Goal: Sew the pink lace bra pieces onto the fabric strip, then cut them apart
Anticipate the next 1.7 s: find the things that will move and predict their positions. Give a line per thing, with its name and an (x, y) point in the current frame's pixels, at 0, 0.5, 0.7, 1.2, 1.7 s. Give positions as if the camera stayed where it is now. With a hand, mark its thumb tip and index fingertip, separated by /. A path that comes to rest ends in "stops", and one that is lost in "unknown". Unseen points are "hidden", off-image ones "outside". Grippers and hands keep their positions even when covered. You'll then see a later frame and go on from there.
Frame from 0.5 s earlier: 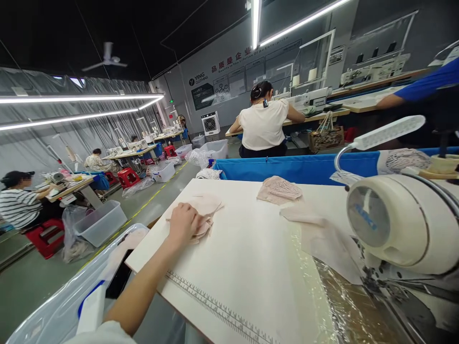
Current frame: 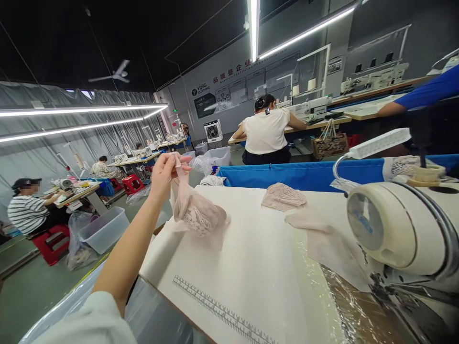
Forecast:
thin metal awl tool: hidden hidden (239, 236) (233, 195) (233, 133)
pink lace bra piece: (188, 199) (210, 207) (209, 218) (227, 212) (188, 200)
pile of pink lace pieces: (204, 220) (211, 250) stops
left hand: (181, 157)/(180, 163) (207, 166)/(205, 172) (200, 173)/(199, 179) (218, 219)/(213, 207) (190, 179)/(189, 183)

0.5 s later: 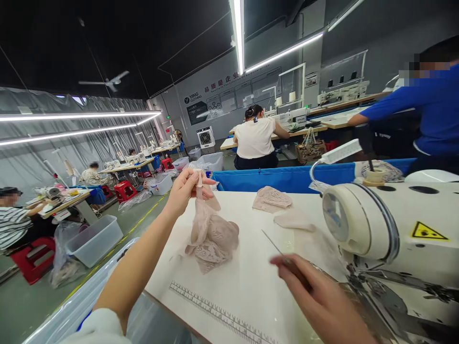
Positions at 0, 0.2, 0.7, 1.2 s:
thin metal awl tool: hidden (231, 237) (225, 198) (224, 143)
pink lace bra piece: (204, 210) (203, 221) (220, 215) (184, 204)
left hand: (201, 172)/(199, 177) (195, 179)/(194, 184) (212, 222)/(207, 211) (186, 184)/(185, 188)

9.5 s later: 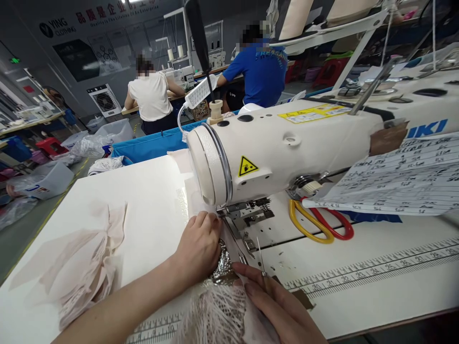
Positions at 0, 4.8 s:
pink lace bra piece: (222, 308) (228, 269)
left hand: (214, 237)/(221, 225) (216, 216)/(218, 218)

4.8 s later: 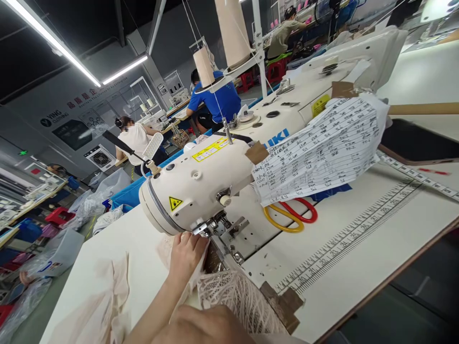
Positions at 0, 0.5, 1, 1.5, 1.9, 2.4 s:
thin metal awl tool: hidden (249, 277) (223, 252) (221, 251) (225, 246) (226, 248)
pink lace bra piece: (226, 291) (221, 296) (219, 295) stops

